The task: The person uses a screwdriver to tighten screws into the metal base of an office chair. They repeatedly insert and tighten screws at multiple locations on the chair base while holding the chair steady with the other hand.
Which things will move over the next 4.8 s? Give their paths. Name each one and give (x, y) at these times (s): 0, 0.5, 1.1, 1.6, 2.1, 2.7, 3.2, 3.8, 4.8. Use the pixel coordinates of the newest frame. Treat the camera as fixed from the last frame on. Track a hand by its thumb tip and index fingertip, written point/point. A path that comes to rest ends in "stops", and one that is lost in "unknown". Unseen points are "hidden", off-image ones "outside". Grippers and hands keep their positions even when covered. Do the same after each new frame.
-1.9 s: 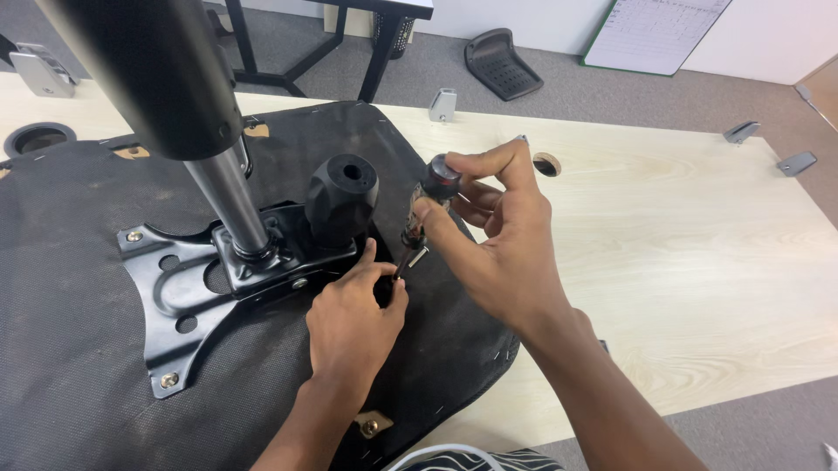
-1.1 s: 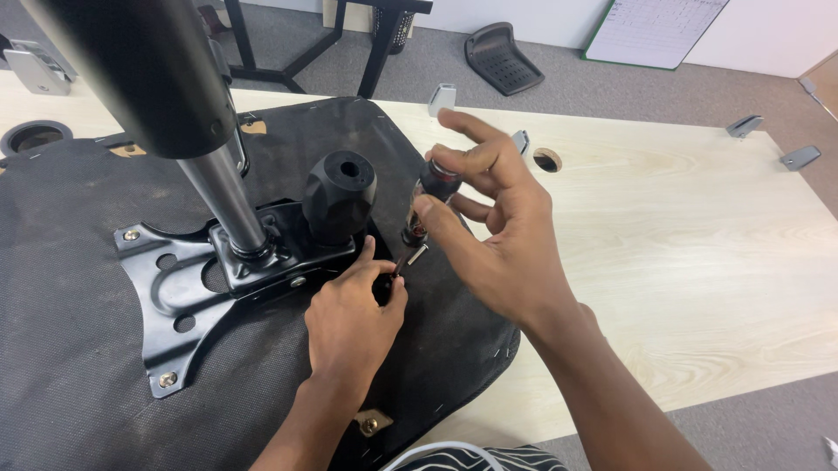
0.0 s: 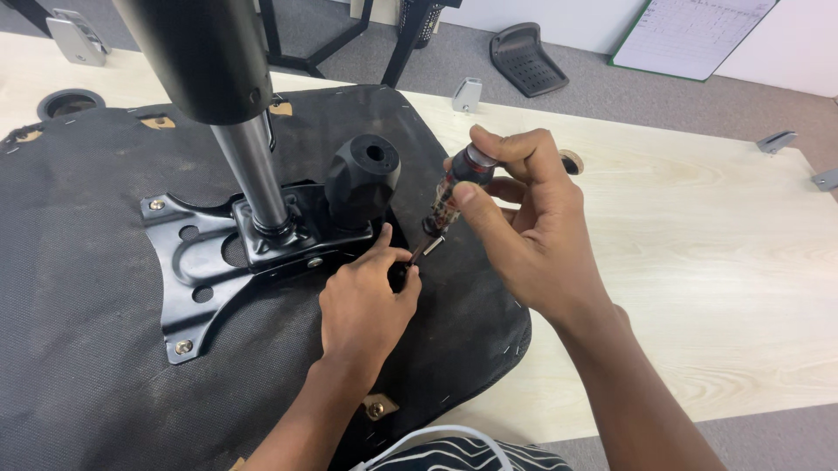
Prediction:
red and black screwdriver: (446, 204) (447, 213) (455, 211) (454, 213) (444, 213) (438, 207) (427, 205) (427, 203) (433, 199)
left hand: (412, 273)/(405, 263) (412, 274)/(405, 264) (415, 277)/(401, 251) stops
right hand: (460, 194)/(473, 154) (441, 191)/(478, 150) (472, 202)/(483, 156) (461, 187)/(488, 141) (450, 194)/(488, 155) (458, 192)/(478, 160) (454, 198)/(462, 159) (451, 207)/(465, 157) (432, 193)/(455, 143)

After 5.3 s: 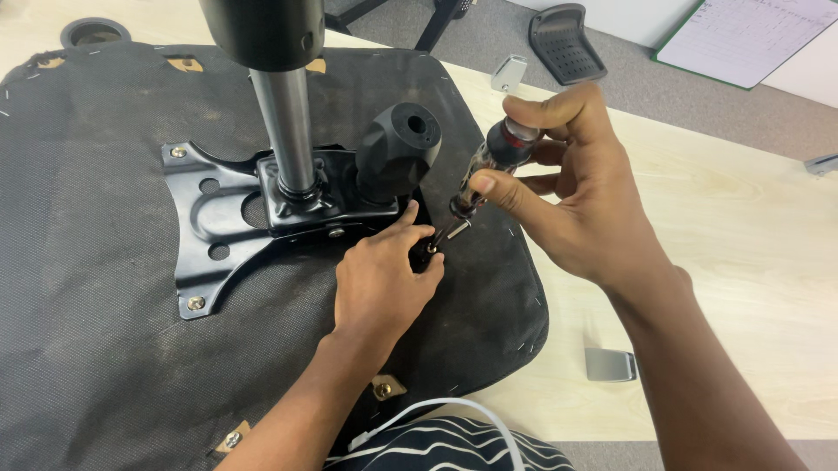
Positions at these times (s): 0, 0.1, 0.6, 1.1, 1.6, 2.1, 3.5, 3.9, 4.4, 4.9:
red and black screwdriver: (477, 184) (477, 184) (473, 186) (475, 184) (460, 192) (467, 192) (460, 180) (430, 188) (453, 190) (466, 183)
right hand: (480, 181)/(513, 119) (466, 184)/(516, 130) (464, 172)/(504, 115) (489, 169)/(514, 119) (482, 199)/(484, 142) (476, 195)/(508, 149) (467, 174)/(467, 113) (424, 198)/(410, 143) (461, 185)/(461, 128) (465, 174)/(472, 116)

